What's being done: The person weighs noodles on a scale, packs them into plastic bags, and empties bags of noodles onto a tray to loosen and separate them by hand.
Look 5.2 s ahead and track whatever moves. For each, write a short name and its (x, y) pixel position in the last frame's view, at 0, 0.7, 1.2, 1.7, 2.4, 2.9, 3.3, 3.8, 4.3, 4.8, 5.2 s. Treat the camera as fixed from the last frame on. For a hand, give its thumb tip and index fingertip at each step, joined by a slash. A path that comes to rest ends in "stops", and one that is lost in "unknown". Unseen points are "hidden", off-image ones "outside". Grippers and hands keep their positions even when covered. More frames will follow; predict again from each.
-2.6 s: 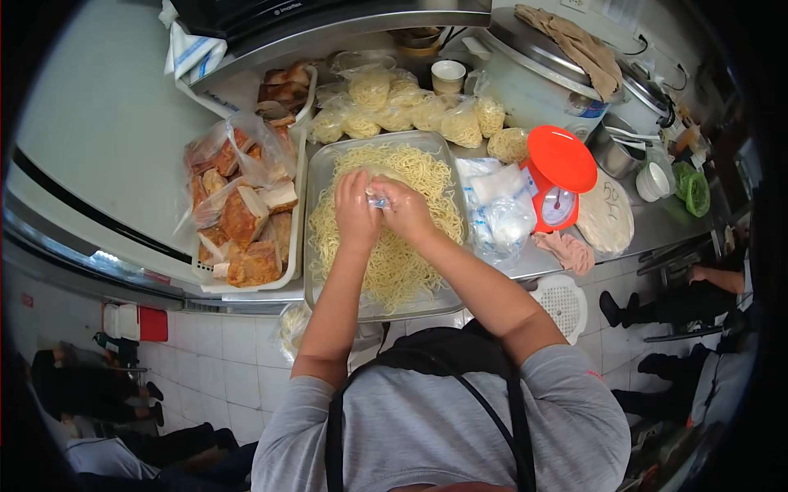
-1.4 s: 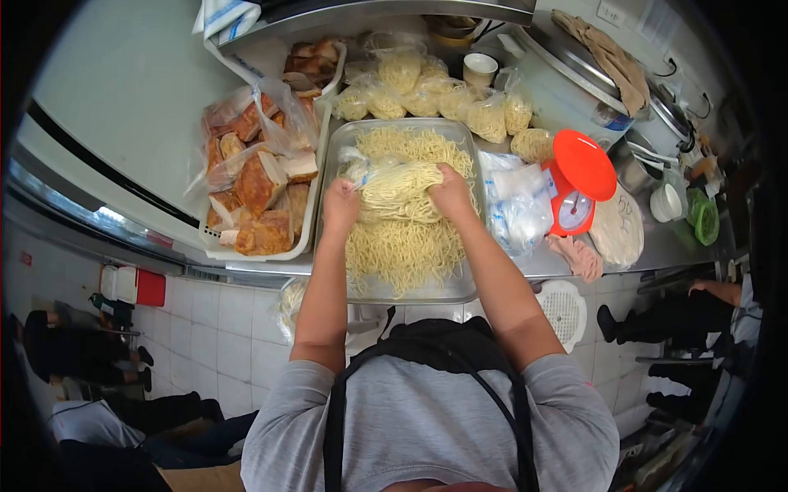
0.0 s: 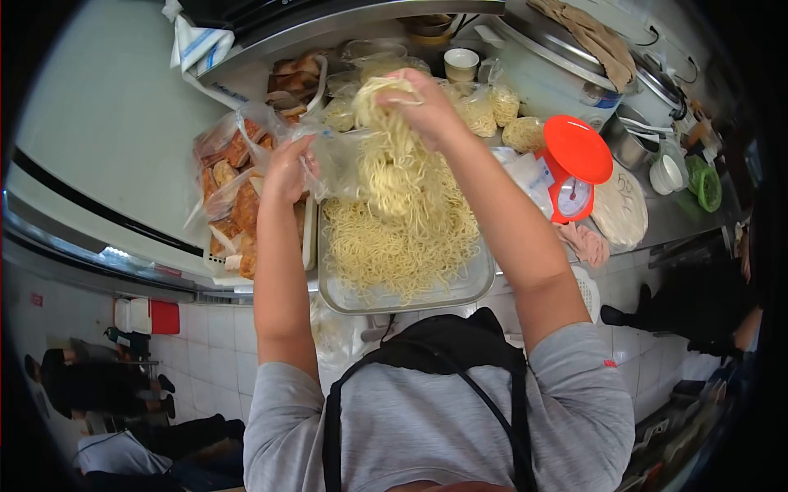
clear plastic noodle bag: (332, 165) (350, 180) (242, 72) (317, 107) (300, 146) (313, 165) (322, 178) (339, 171) (259, 72) (202, 8) (315, 132)
bunch of yellow noodles: (396, 154) (389, 199) (344, 117) (373, 172) (358, 164) (376, 192) (389, 213) (389, 205) (357, 123) (313, 87) (391, 219)
left hand: (306, 136)/(308, 140) (375, 180)/(375, 175) (257, 76)/(272, 70) (339, 108)/(321, 112) (342, 172)/(304, 146) unknown
right hand: (376, 104)/(383, 90) (396, 191)/(410, 154) (391, 49)/(383, 41) (416, 161)/(412, 142) (339, 143)/(342, 113) unknown

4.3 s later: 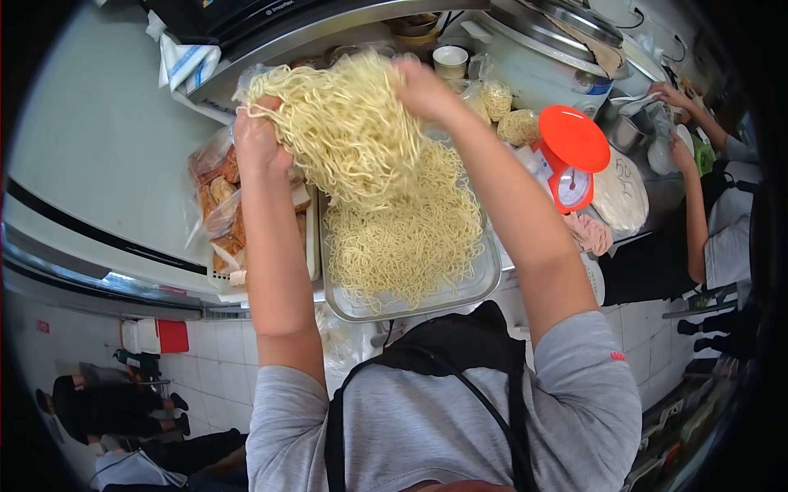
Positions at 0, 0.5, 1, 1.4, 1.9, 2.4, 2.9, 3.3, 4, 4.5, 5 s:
clear plastic noodle bag: (249, 86) (185, 26) (310, 142) (330, 132) (413, 159) (487, 241) (574, 307) (581, 346) (556, 367) (602, 385) (639, 418)
bunch of yellow noodles: (351, 129) (304, 97) (393, 223) (416, 236) (418, 235) (418, 235) hidden hidden hidden hidden hidden
pack of plastic bags with blue print: (529, 166) (529, 166) (529, 166) (529, 166) (529, 166) (529, 166) (529, 166) (545, 197) (515, 190) stops
left hand: (277, 96)/(282, 85) (214, 17)/(229, 7) (340, 171)/(325, 145) (325, 114)/(328, 105) (346, 167)/(343, 170) (353, 195)/(340, 197) (504, 202)/(498, 190) (527, 202)/(522, 200) (472, 190)/(462, 187) (534, 209)/(526, 175) (652, 413)/(650, 406)
right hand: (396, 94)/(388, 79) (362, 145)/(358, 128) (441, 247)/(428, 225) (438, 252)/(431, 227) (449, 140)/(450, 131) (521, 239)/(521, 229) (596, 304)/(599, 295) (598, 350)/(601, 346) (570, 377)/(573, 375) (612, 394)/(615, 393) (641, 420)/(642, 419)

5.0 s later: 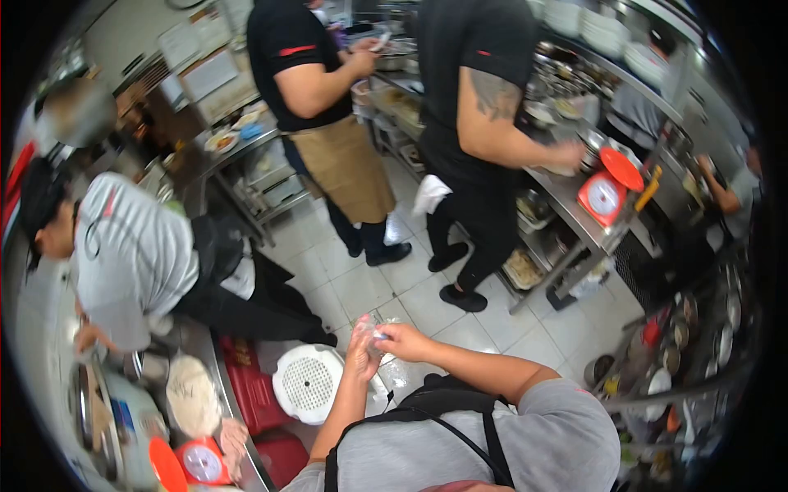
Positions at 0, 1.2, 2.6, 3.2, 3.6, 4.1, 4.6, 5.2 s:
clear plastic noodle bag: (379, 344) (634, 322) hidden hidden hidden hidden hidden hidden
left hand: (368, 331)/(368, 317) (636, 323)/(633, 317) (578, 310)/(569, 302) (481, 449)/(469, 452) outside outside outside outside
right hand: (379, 345)/(379, 339) (645, 346)/(653, 333) (618, 352)/(617, 355) (586, 361)/(587, 348) (464, 439)/(457, 409) (257, 476)/(229, 465) outside outside

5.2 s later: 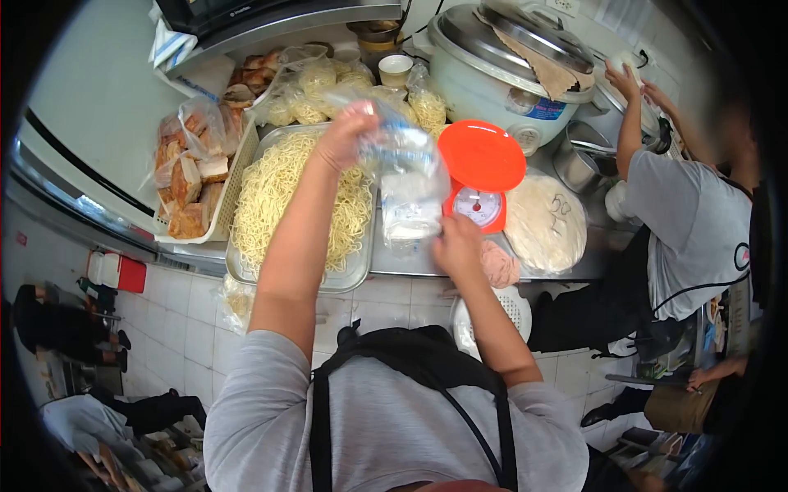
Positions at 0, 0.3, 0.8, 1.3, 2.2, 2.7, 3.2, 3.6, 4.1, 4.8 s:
pack of plastic bags with blue print: (404, 160) (406, 205) (398, 192) (404, 187) (412, 198) stops
red kitchen scale: (479, 178) (479, 178) (479, 178) (479, 178) (479, 178) (479, 182) (474, 183) (467, 177) (553, 196) (564, 207)
left hand: (378, 119)/(374, 120) (382, 211)/(375, 208) (389, 218)/(389, 209) (394, 224)/(398, 212) (352, 289)/(348, 268) (446, 200)/(446, 160) (465, 196)/(468, 176) (457, 168)/(456, 165) (546, 191)/(543, 179) (484, 195)/(477, 170)
right hand: (438, 241)/(441, 220) (478, 264)/(480, 251) (416, 256)/(411, 246) (402, 225)/(409, 219) (464, 236)/(474, 224) (558, 242)/(577, 242) (493, 220)/(505, 216) (485, 205)/(501, 197) (565, 225)/(572, 219) (561, 284)/(565, 282)

